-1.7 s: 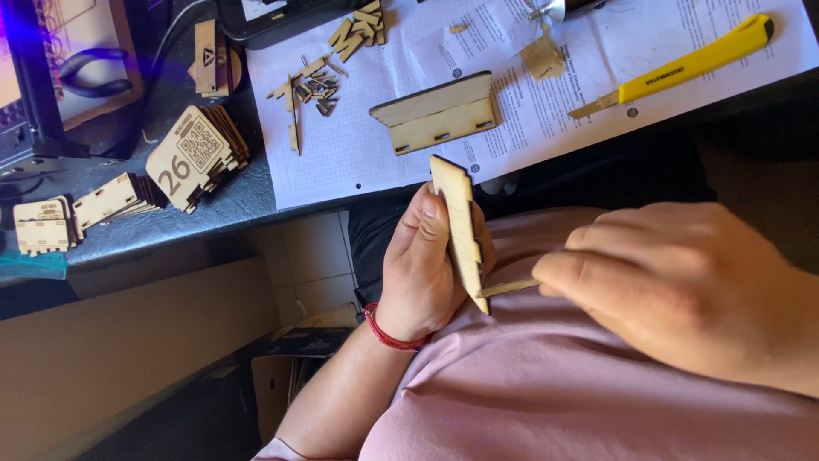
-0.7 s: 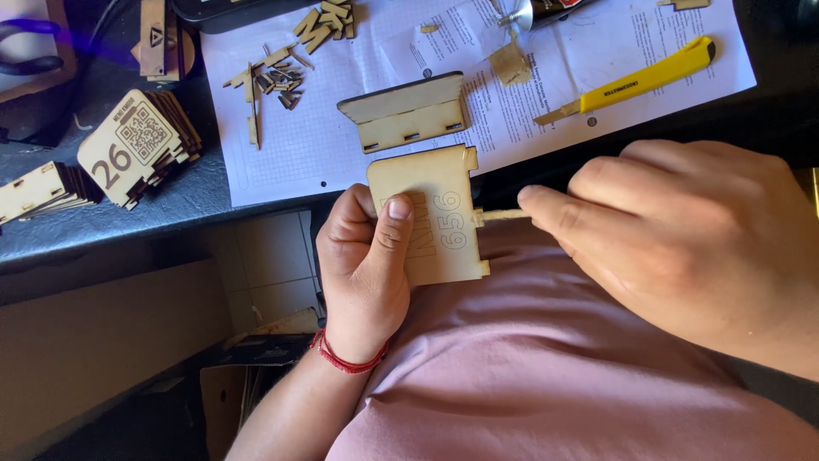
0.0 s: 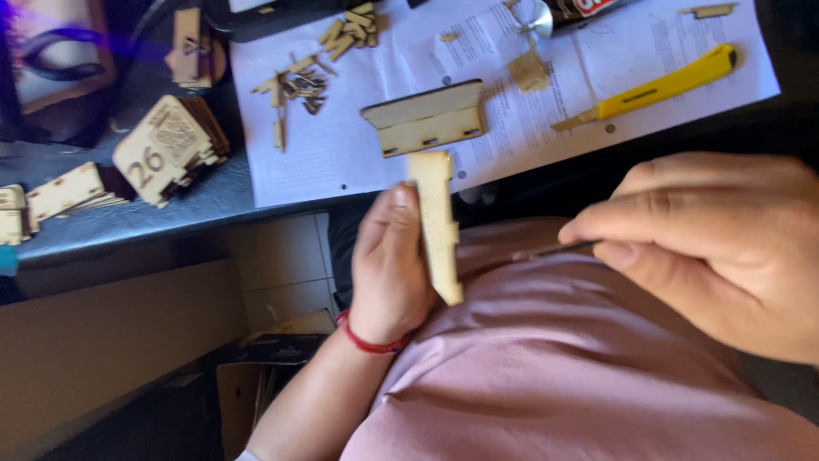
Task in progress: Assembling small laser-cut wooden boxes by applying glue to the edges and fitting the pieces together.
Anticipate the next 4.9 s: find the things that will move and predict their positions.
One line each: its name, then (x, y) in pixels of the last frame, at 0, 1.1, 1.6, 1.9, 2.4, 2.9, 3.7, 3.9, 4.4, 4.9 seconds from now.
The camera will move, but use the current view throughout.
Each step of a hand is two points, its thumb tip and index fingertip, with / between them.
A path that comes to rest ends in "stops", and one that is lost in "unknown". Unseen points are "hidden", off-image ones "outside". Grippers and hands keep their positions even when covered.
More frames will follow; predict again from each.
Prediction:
wooden panel engraved KM 656: (435, 227) (446, 233) (449, 233) (450, 233) (450, 237) (455, 256) (460, 255) (459, 258) (463, 271) (476, 271)
thin wooden glue stick: (555, 250) (487, 259) (499, 289) (490, 280) (495, 256) (524, 247) (508, 256) (525, 218) (532, 212) (534, 224)
left hand: (403, 192)/(428, 221) (425, 187)/(449, 236) (425, 189)/(452, 232) (430, 188)/(452, 231) (437, 190)/(448, 237) (445, 204)/(463, 247) (441, 205)/(469, 241) (445, 209)/(468, 238) (456, 216)/(465, 257) (459, 218)/(481, 254)
right hand: (596, 236)/(561, 228) (539, 245)/(518, 239) (543, 280)/(523, 276) (533, 269)/(512, 260) (535, 253)/(523, 235) (565, 247)/(562, 215) (551, 267)/(547, 241) (570, 211)/(569, 200) (579, 225)/(572, 194) (582, 228)/(580, 206)

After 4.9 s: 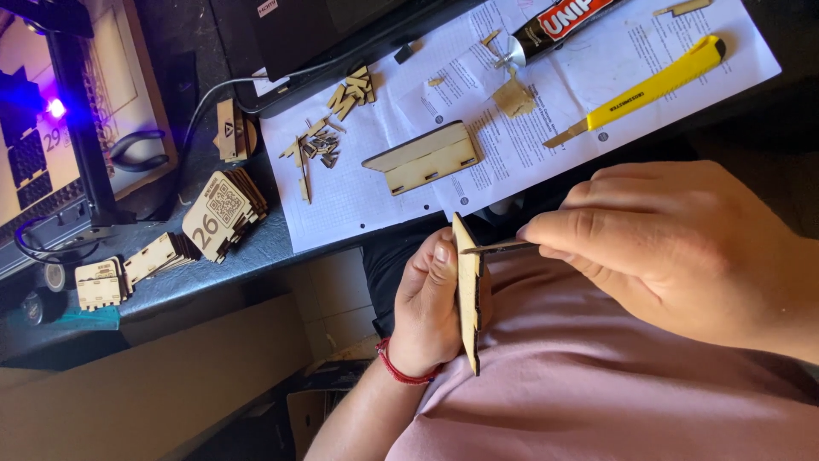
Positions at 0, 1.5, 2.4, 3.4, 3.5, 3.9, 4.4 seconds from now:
wooden panel engraved KM 656: (468, 292) (441, 236) (435, 234) stops
thin wooden glue stick: (499, 247) outside (508, 288) (512, 275) (513, 275) (515, 271) (513, 267)
left hand: (446, 246)/(473, 275) (403, 236)/(406, 259) (395, 228)/(412, 242) stops
right hand: (544, 246)/(536, 227) (777, 58)/(761, 48) (539, 268)/(519, 259) (535, 253)/(518, 250) (536, 250)/(518, 249) (541, 252)/(524, 249) (537, 248)/(523, 246)

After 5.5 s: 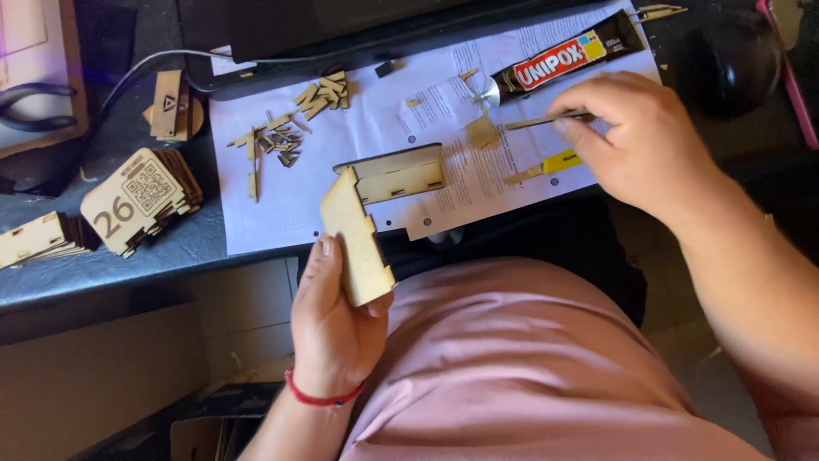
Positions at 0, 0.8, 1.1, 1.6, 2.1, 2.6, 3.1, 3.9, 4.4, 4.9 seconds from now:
wooden panel engraved KM 656: (357, 238) (383, 189) (396, 184) (417, 269) (441, 282) (419, 251) (387, 160) (390, 176) stops
left hand: (332, 241)/(346, 243) (336, 215)/(345, 176) (350, 203)/(356, 177) (361, 320)/(370, 314) (312, 305)/(316, 316) (342, 256)/(322, 290) (337, 172)/(351, 153) (345, 187)/(357, 171) stops
right hand: (558, 119)/(552, 110) (468, 142)/(465, 96) (430, 168)/(431, 157) (492, 283)/(484, 270) (526, 264)/(491, 259) (502, 256)/(481, 238) (433, 154)/(421, 152) (433, 167)/(417, 161) stops

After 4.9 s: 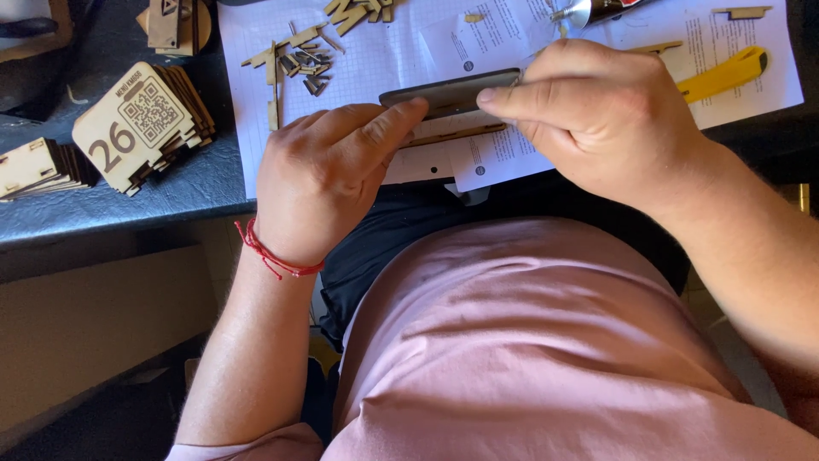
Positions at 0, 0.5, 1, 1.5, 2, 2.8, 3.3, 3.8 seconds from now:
wooden panel engraved KM 656: (452, 111) (454, 111) (451, 111) (452, 119) (451, 119) (444, 109) (360, 51) (527, 133)
slotted wooden base with number 24 panel: (450, 93) (450, 93) (450, 93) (450, 93) (450, 93) (436, 80) outside (473, 79)
left hand: (396, 127)/(416, 103) (392, 127)/(417, 104) (394, 125)/(416, 103) (395, 125)/(415, 108) (396, 128)/(416, 112) (392, 118)/(396, 103) (306, 126)/(311, 130) (447, 337)/(399, 263)
right hand: (501, 103)/(487, 96) (499, 106)/(487, 97) (499, 106)/(486, 97) (490, 112)/(483, 102) (488, 118)/(484, 109) (524, 150)/(540, 168) (452, 218)/(480, 69) (481, 251)/(504, 53)

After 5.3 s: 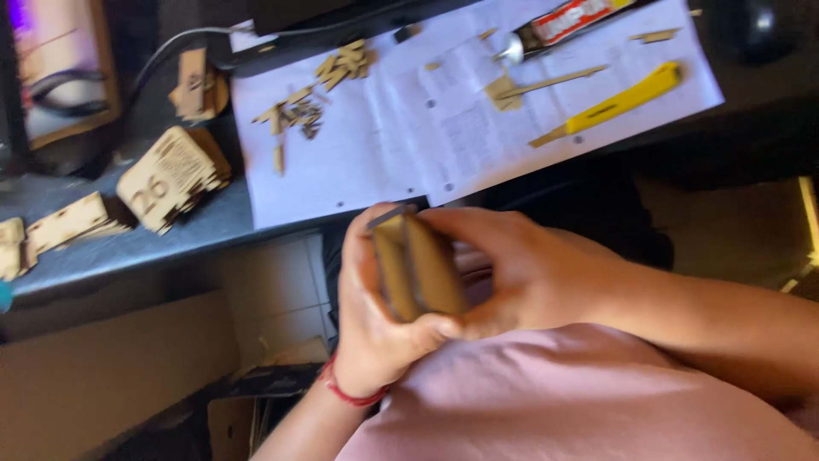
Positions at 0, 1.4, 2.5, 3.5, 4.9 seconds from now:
wooden panel engraved KM 656: (433, 266) (275, 296) (316, 310) (295, 303) hidden
slotted wooden base with number 24 panel: (392, 262) (228, 292) (262, 296) (251, 291) hidden
tiny wood scrap: hidden (302, 167) (292, 236) hidden hidden
left hand: (451, 330)/(398, 212) (214, 310)/(267, 225) (255, 317)/(313, 234) (241, 314)/(293, 236) unknown
right hand: (444, 330)/(413, 228) (314, 158)/(311, 165) (300, 213)/(299, 226) (341, 261)/(347, 265) outside

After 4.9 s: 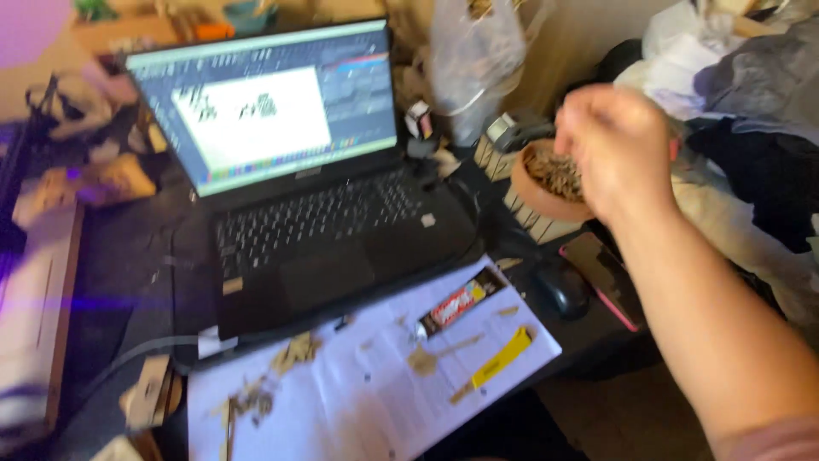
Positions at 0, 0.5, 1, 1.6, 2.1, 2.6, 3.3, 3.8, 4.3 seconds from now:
right hand: (563, 115)/(565, 111) (420, 165)/(415, 164) (450, 408)/(439, 401) outside outside outside outside outside outside

